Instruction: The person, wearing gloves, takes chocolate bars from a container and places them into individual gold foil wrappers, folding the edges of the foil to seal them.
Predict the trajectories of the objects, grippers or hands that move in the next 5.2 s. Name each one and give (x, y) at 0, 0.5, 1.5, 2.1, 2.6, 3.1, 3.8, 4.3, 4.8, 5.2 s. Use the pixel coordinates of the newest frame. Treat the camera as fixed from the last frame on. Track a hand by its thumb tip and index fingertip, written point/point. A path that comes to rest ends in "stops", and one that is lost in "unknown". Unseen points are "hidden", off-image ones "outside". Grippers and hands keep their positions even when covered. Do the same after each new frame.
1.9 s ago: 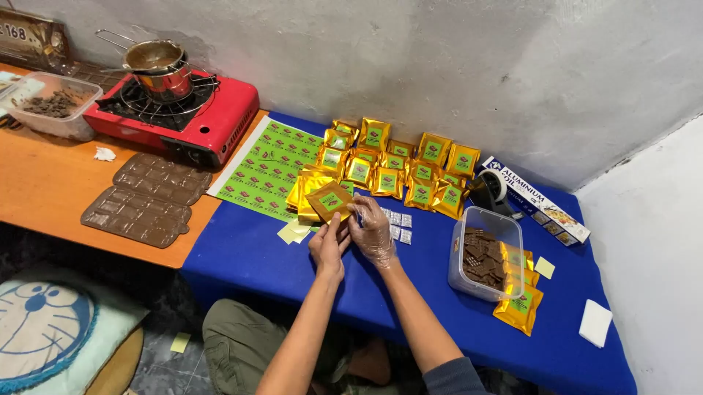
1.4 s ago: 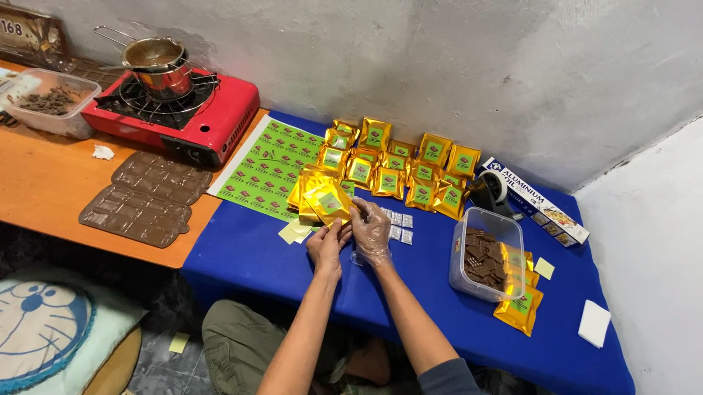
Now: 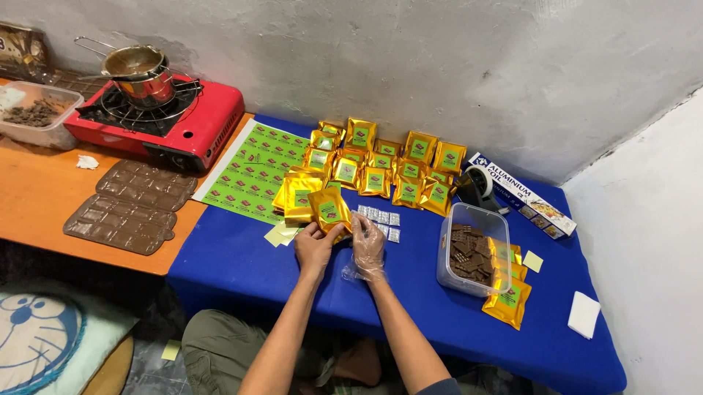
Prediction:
gold foil pouch with green label: (330, 211) (314, 210) (318, 216) (316, 220) (314, 217) (316, 224) (328, 228) stops
small white sachet: (393, 235) (393, 235) (393, 235) (393, 235) (393, 235) (393, 235) (392, 235) (391, 235) (371, 240) (363, 236)
left hand: (345, 225)/(334, 219) (332, 220)/(318, 217) (334, 221)/(327, 228) (330, 220)/(322, 223) (320, 212)/(319, 220) (323, 215)/(320, 220) (337, 224)/(323, 219) (338, 224)/(325, 221) stops
right hand: (353, 215)/(352, 215) (343, 230)/(345, 208) (346, 228)/(346, 212) (351, 232)/(342, 213) (340, 230)/(332, 225) (336, 233)/(334, 234) (378, 239)/(379, 218) (387, 241)/(395, 220) (369, 238)/(376, 227) (365, 232)/(372, 224)

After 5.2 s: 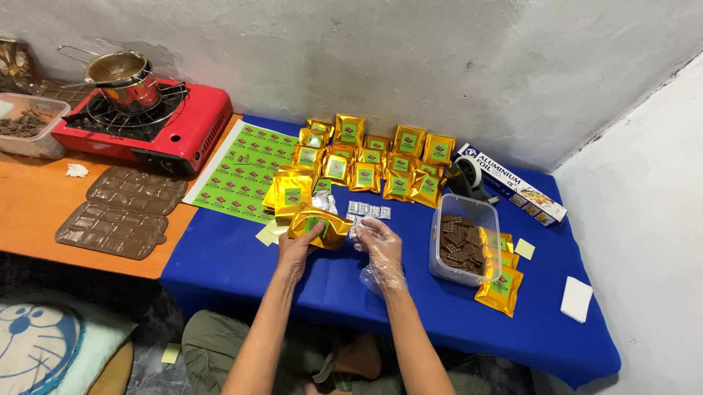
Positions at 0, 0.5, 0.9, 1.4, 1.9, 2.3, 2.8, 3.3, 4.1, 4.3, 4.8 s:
gold foil pouch with green label: (320, 227) (321, 227) (322, 227) (321, 226) (320, 226) (320, 226) (326, 229) (330, 230) (337, 229) stops
right hand: (356, 228)/(363, 220) (358, 226)/(364, 220) (355, 223)/(361, 223) (346, 226)/(353, 227) (338, 228)/(349, 227) (338, 230)/(349, 227) (345, 228)/(351, 225) (339, 226)/(341, 225) (330, 225)/(333, 225) (332, 228)/(338, 225) (332, 228)/(340, 224)

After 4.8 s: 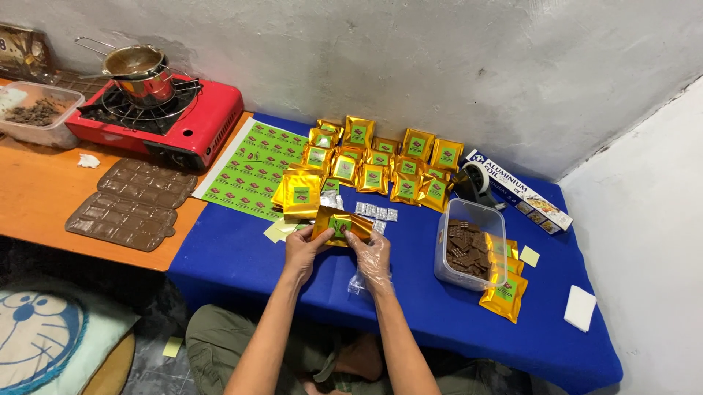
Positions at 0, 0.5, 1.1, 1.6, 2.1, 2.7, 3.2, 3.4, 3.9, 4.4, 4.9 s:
right hand: (339, 227)/(347, 224) (338, 229)/(345, 223) (335, 232)/(340, 226) (383, 226)/(384, 222) (378, 232)/(384, 220) (376, 232)/(384, 223) (375, 234)/(382, 222) (375, 234)/(382, 222) (375, 234)/(379, 223) (387, 225)/(393, 219) (382, 227)/(389, 220)

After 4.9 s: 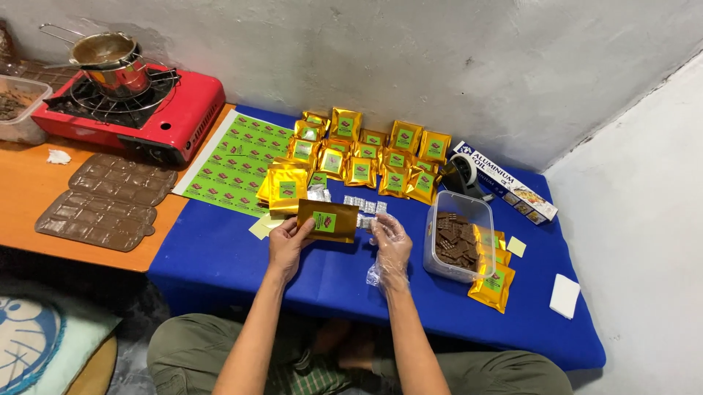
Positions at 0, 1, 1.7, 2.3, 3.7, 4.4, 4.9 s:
right hand: (371, 222)/(378, 215) (342, 226)/(355, 218) (325, 222)/(337, 216) (322, 225)/(334, 219) (321, 228)/(328, 223) stops

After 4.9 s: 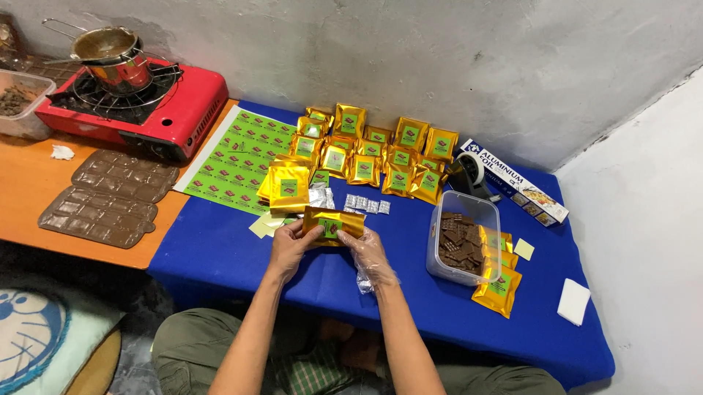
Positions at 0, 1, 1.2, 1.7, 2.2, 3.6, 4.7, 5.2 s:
right hand: (325, 229)/(331, 223) (365, 215)/(369, 211) (358, 223)/(361, 212) (360, 221)/(360, 209) (367, 222)/(374, 214) (333, 222)/(340, 212) (321, 226)/(330, 223) (320, 230)/(328, 225)

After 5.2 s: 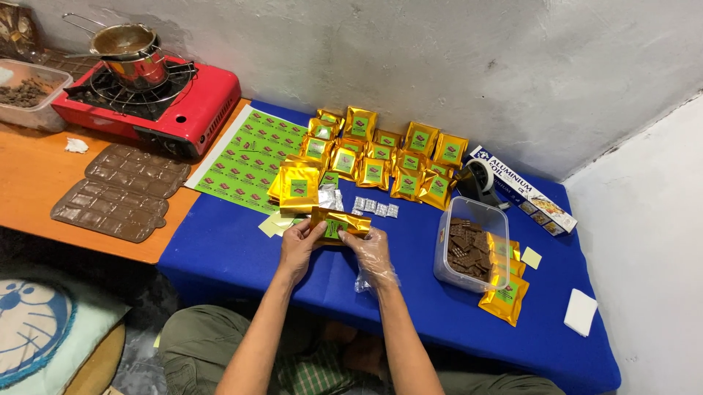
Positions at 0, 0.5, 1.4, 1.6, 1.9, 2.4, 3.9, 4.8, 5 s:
right hand: (330, 231)/(338, 226) (327, 233)/(335, 228) (321, 235)/(328, 230) (329, 231)/(336, 227) (328, 229)/(336, 226) (327, 231)/(334, 229) (337, 234)/(344, 227) (343, 232)/(352, 225) (342, 231)/(350, 225)

